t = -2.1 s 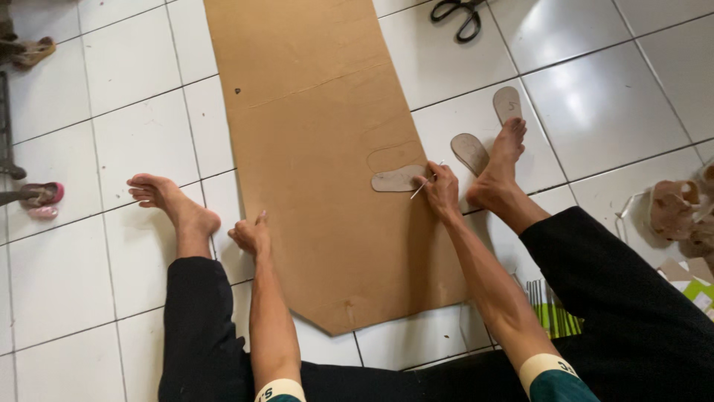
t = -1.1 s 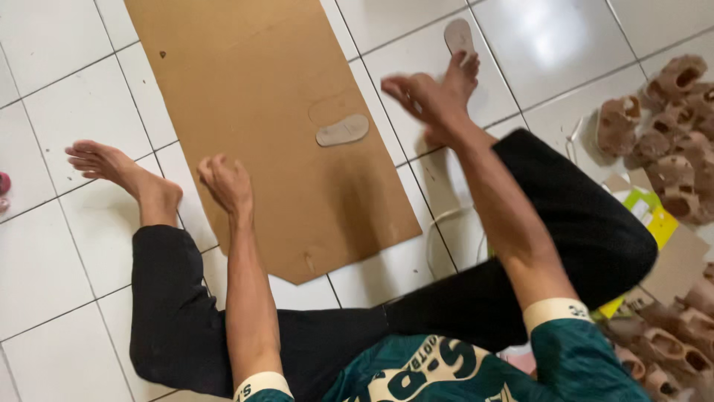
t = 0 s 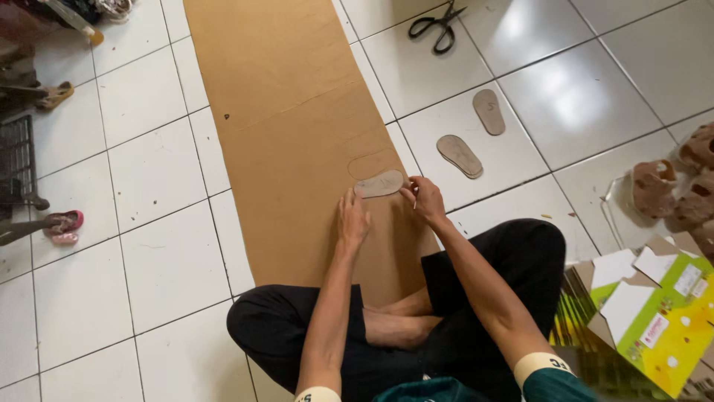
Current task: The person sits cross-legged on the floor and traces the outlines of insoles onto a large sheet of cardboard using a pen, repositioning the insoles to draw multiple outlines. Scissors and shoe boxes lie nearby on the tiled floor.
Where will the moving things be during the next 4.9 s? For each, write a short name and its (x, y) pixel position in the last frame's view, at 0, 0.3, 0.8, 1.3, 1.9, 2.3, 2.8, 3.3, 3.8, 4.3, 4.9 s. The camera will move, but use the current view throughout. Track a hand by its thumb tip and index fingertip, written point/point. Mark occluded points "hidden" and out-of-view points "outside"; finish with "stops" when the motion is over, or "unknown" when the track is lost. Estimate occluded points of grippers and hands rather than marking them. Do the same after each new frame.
thin pen: (415, 201) (413, 199) (414, 201) (415, 202) (414, 202) (413, 202) (414, 202) (424, 171) (375, 164) (379, 163) hidden
left hand: (371, 206)/(360, 181) (377, 215)/(372, 192) (377, 218)/(372, 196) (378, 217)/(373, 196) (379, 217)/(372, 195) (383, 216)/(373, 192) (380, 212)/(380, 190) (388, 206)/(396, 180) (396, 205)/(390, 181) (394, 205)/(396, 180) (391, 188)/(398, 188)
right hand: (393, 183)/(405, 170) (393, 182)/(408, 173) (396, 185)/(409, 178) (397, 185)/(409, 179) (396, 186)/(410, 180) (396, 186)/(410, 181) (396, 186)/(409, 181) (407, 159)/(403, 163) (359, 173)/(360, 170) (374, 168)/(379, 172) (402, 176)/(403, 174)

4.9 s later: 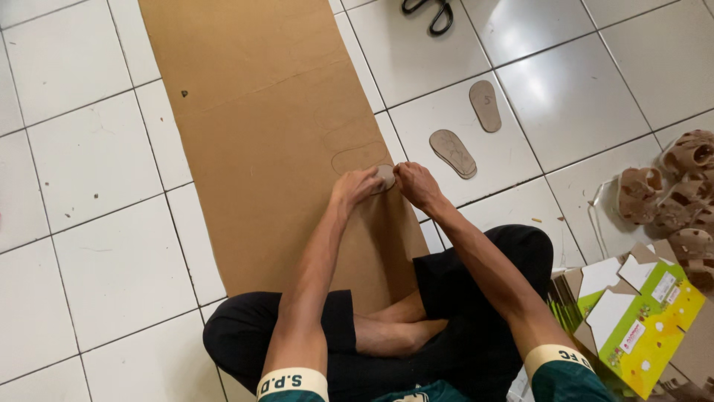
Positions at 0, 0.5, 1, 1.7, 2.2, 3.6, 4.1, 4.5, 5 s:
grey insole template: (377, 180) (377, 177) (378, 180) (358, 184) hidden hidden (380, 210) stops
thin pen: hidden hidden (401, 163) hidden hidden (432, 193) (414, 213) stops
left hand: (377, 181)/(383, 181) (372, 180)/(382, 183) (379, 183)/(382, 182) (393, 189)/(385, 167) (394, 182)/(387, 160) (373, 227)/(367, 222) (391, 240)/(385, 216) stops
right hand: (391, 170)/(392, 168) (369, 185)/(370, 184) (380, 166)/(380, 161) (355, 191)/(356, 192) (338, 194)/(342, 193) (429, 183)/(427, 179) (399, 203)/(414, 191) (397, 199)/(415, 193) (399, 196)/(416, 192)

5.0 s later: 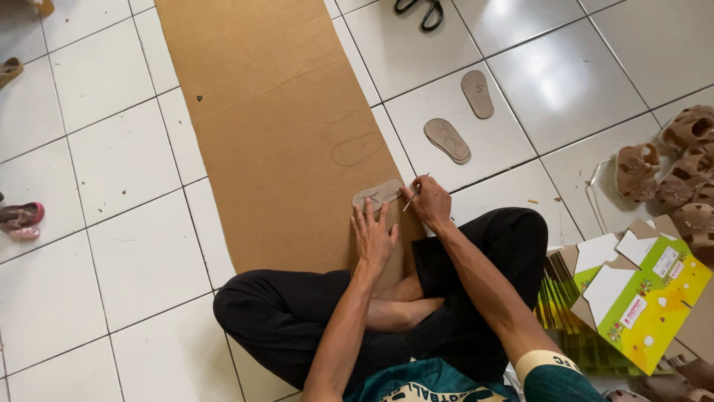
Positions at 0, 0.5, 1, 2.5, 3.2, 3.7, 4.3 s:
thin pen: (412, 198) (413, 197) (412, 197) (417, 168) (383, 142) (383, 144) (369, 142)
right hand: (397, 185)/(414, 180) (397, 186)/(414, 180) (397, 187)/(414, 180) (399, 166)/(398, 161) (364, 141)/(367, 140) (369, 143)/(371, 141) (352, 144)/(356, 140)

